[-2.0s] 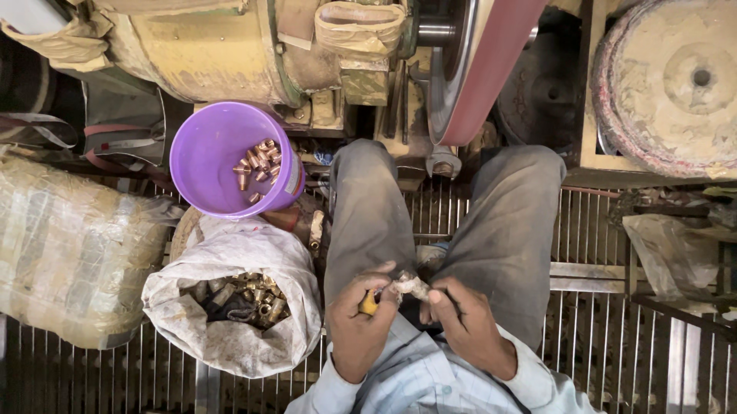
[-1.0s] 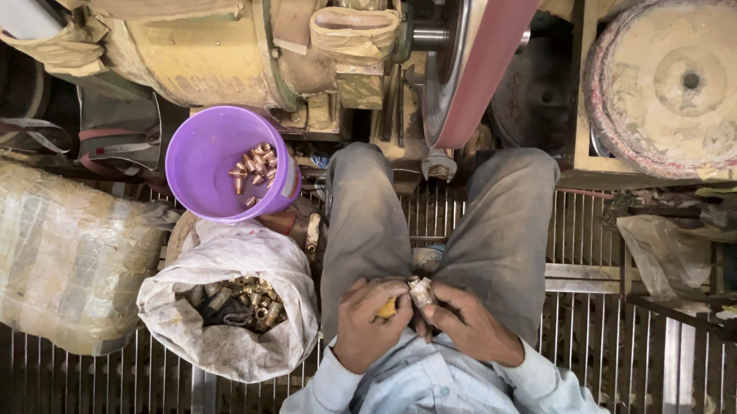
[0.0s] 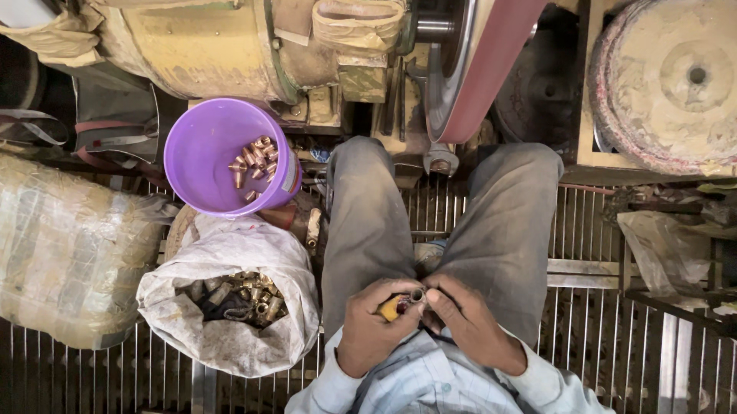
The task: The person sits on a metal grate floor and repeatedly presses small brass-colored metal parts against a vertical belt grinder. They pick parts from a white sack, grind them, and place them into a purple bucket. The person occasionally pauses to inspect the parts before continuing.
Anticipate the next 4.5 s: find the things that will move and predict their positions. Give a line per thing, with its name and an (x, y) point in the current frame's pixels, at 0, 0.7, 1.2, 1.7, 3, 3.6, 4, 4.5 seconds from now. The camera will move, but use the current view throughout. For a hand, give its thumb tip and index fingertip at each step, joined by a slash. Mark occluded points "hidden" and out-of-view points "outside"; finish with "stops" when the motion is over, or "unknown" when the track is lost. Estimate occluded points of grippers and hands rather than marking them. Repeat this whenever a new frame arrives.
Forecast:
cloth-wrapped metal holder: (417, 297) (419, 298) (426, 300) (425, 302) (419, 281) (409, 283) (408, 282) (402, 282)
yellow and red grip pad: (393, 307) (390, 312) (397, 309) (397, 305) (253, 296) (264, 285) (236, 308) (361, 313)
short brass fitting: hidden hidden hidden hidden hidden hidden (237, 289) (376, 292)
left hand: (420, 305)/(417, 287) (420, 313)/(408, 274) (427, 310)/(424, 287) (420, 307)/(420, 298) (267, 280)/(258, 274) (273, 277)/(259, 270) (246, 298)/(234, 283) (379, 303)/(369, 275)
right hand: (433, 294)/(424, 299) (436, 292)/(426, 291) (439, 306)/(434, 286) (430, 311)/(429, 293) (424, 294)/(414, 275) (411, 296)/(404, 276) (409, 296)/(402, 275) (394, 302)/(396, 274)

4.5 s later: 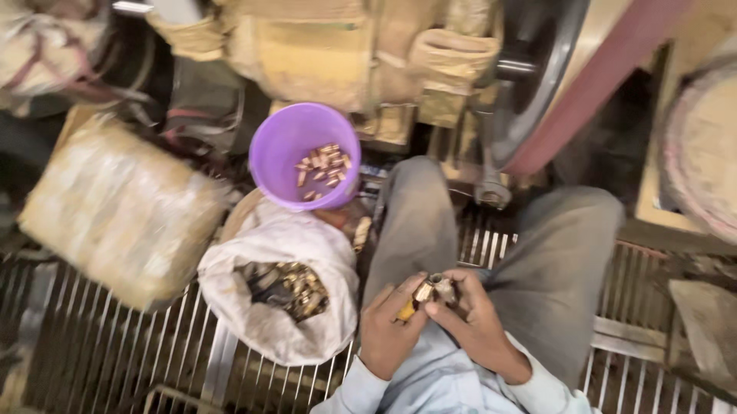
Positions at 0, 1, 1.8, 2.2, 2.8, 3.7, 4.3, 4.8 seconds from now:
cloth-wrapped metal holder: (444, 290) (487, 286) (469, 293) (463, 287) (443, 300) (461, 308) stops
yellow and red grip pad: (407, 309) (435, 309) (312, 239) (293, 286) (290, 291) (413, 313) (410, 308) (418, 308)
short brass fitting: (424, 292) (451, 290) hidden hidden hidden hidden hidden hidden
short brass fitting: hidden hidden hidden hidden hidden (438, 315) (437, 301) (443, 299)
left hand: (424, 303)/(420, 274) (448, 296)/(452, 286) (297, 213)/(311, 210) (303, 277)/(293, 272) (303, 283)/(299, 279) (439, 329)/(443, 303) (429, 313)/(435, 298) (445, 308)/(446, 288)
right hand: (434, 308)/(439, 282) (487, 304)/(481, 281) (471, 309)/(464, 293) (464, 302)/(460, 280) (443, 314)/(438, 290) (473, 322)/(458, 303) (464, 317)/(463, 291) (467, 315)/(470, 294)

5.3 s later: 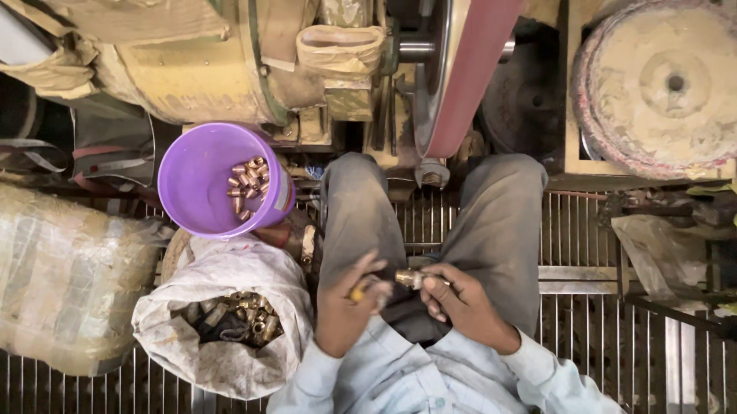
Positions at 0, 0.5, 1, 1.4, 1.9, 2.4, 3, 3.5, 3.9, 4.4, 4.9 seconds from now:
cloth-wrapped metal holder: (426, 281) (451, 277) (449, 247) (453, 190) (452, 164) (453, 162) (464, 207) (457, 205) (456, 170) (454, 163) (454, 163)
yellow and red grip pad: (360, 292) (322, 280) (414, 249) (426, 194) (427, 170) (428, 168) (430, 208) (424, 203) (425, 175) (428, 166) (427, 168)
short brass fitting: (405, 277) (428, 273) (430, 245) (436, 188) (435, 163) (436, 162) (447, 205) (441, 201) (438, 169) (438, 161) (437, 163)
left hand: (386, 286)/(379, 252) (328, 283)/(321, 266) (425, 256)/(425, 232) (437, 197)/(439, 193) (437, 167)/(442, 170) (436, 167)/(441, 173) (445, 216)/(449, 193) (440, 211)/(442, 193) (438, 176)/(442, 175) (439, 164)/(443, 168) (439, 170)/(442, 169)
right hand: (431, 283)/(418, 281) (456, 285)/(447, 271) (452, 256)/(451, 236) (457, 194)/(452, 185) (453, 162)/(448, 158) (454, 160)/(452, 157) (465, 217)/(469, 194) (467, 203)/(456, 208) (459, 178)/(453, 168) (453, 163)/(450, 165) (457, 164)/(452, 160)

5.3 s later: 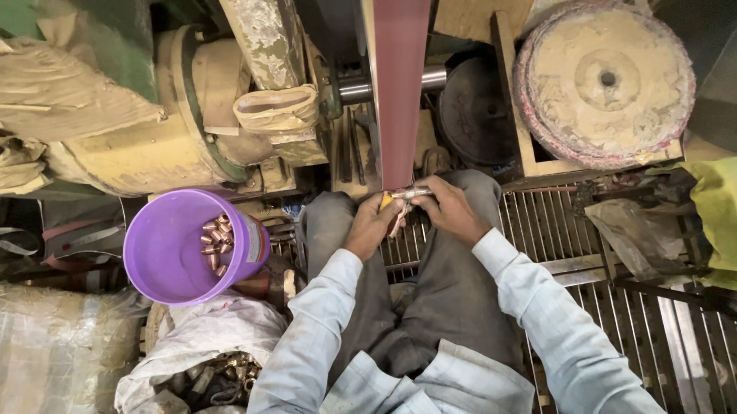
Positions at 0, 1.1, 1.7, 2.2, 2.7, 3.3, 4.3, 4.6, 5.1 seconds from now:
cloth-wrapped metal holder: (415, 193) (416, 197) (411, 191) (412, 192) (411, 192) (414, 204) (414, 186) (415, 189) (419, 216)
yellow and red grip pad: (388, 202) (389, 206) (385, 203) (385, 201) (384, 202) (384, 212) (390, 196) (388, 199) (386, 222)
short brass fitting: (398, 194) (400, 199) (395, 194) (396, 193) (395, 194) (396, 205) (399, 188) (398, 191) (401, 218)
left hand: (400, 200)/(405, 201) (403, 204)/(406, 209) (398, 199)/(403, 201) (400, 197)/(402, 203) (399, 197)/(403, 203) (401, 212)/(404, 201) (404, 193)/(408, 199) (403, 194)/(407, 202) (405, 229)/(403, 212)
right hand: (416, 197)/(415, 185) (419, 185)/(423, 205) (414, 195)/(412, 187) (412, 189)/(417, 199) (412, 182)/(417, 198) (419, 211)/(414, 196) (417, 175)/(423, 199) (417, 178)/(423, 195) (424, 226)/(421, 210)

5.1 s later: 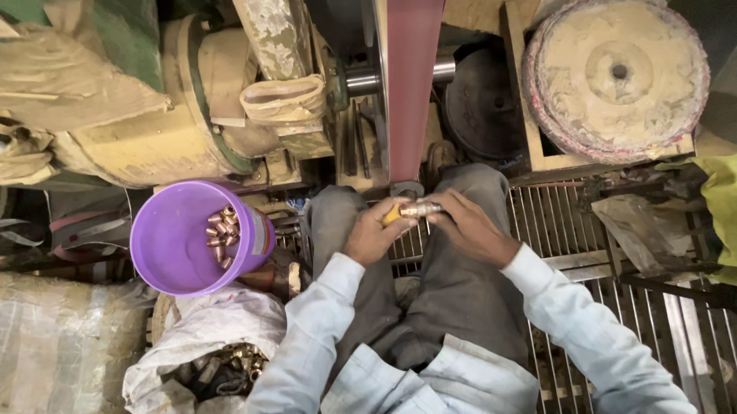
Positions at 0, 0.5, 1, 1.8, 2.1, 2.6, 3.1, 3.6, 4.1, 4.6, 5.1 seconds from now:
cloth-wrapped metal holder: (426, 208) (419, 182) (419, 183) (412, 272) (420, 235) (415, 180) (417, 185) (387, 287) (380, 301) (372, 310) (373, 318)
yellow and red grip pad: (393, 214) (394, 192) (395, 192) (377, 278) (387, 242) (391, 192) (390, 197) (336, 294) (126, 328) (191, 359) (237, 381)
short brass fitting: (408, 210) (403, 184) (404, 184) (394, 269) (401, 236) (399, 184) (400, 186) hidden hidden hidden hidden
left hand: (412, 222)/(410, 205) (409, 191)/(414, 192) (410, 190)/(415, 191) (400, 285)/(407, 260) (406, 250)/(409, 228) (406, 190)/(410, 189) (406, 194)/(409, 198) (329, 278)/(342, 277) (128, 309)/(134, 303) (270, 358)/(256, 357) (248, 368)/(236, 362)
right hand: (431, 218)/(428, 202) (424, 187)/(420, 179) (423, 174)/(429, 194) (426, 276)/(426, 269) (425, 241)/(424, 224) (419, 181)/(418, 176) (421, 172)/(423, 191) (392, 291)/(394, 277) (389, 304)/(390, 293) (384, 315)/(374, 317) (384, 325)/(371, 319)

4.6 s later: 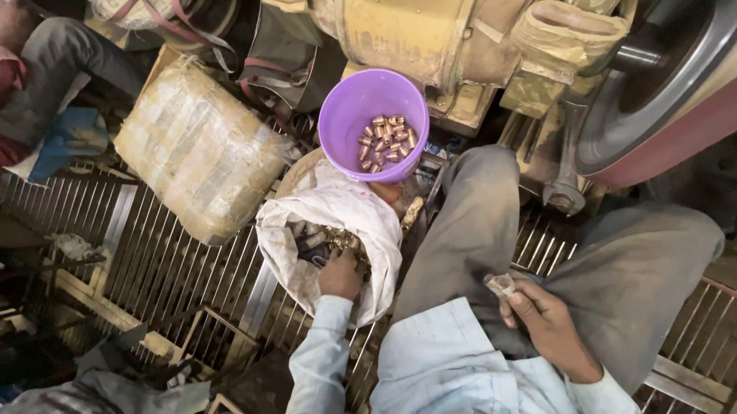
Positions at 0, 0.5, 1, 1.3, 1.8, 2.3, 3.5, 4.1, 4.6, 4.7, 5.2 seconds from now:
cloth-wrapped metal holder: (501, 285) (506, 293) (493, 288) (501, 294) (534, 321) (537, 321) (582, 306) (618, 256) (628, 204) stops
yellow and red grip pad: (328, 223) (337, 264) (342, 275) (395, 279) (490, 306) (486, 280) (519, 280) (554, 250) (569, 211) stops
long brass fitting: hidden hidden (352, 253) (425, 285) (513, 317) (503, 314) (554, 281) (585, 239) (595, 192) stops
left hand: (363, 264)/(351, 254) (350, 260)/(343, 248) (339, 251)/(341, 240) (418, 286)/(424, 269) (509, 332)/(516, 306) (507, 300)/(511, 300) (524, 257)/(538, 258) (571, 240)/(578, 225) (579, 193)/(582, 195) stops
right hand: (514, 297)/(496, 292) (516, 306)/(501, 292) (499, 303)/(493, 286) (511, 307)/(514, 284) (574, 340)/(541, 318) (544, 333)/(544, 308) (581, 320)/(598, 301) (618, 266)/(631, 248) (632, 209)/(634, 196) (630, 207)/(631, 197) (629, 205)/(623, 198)

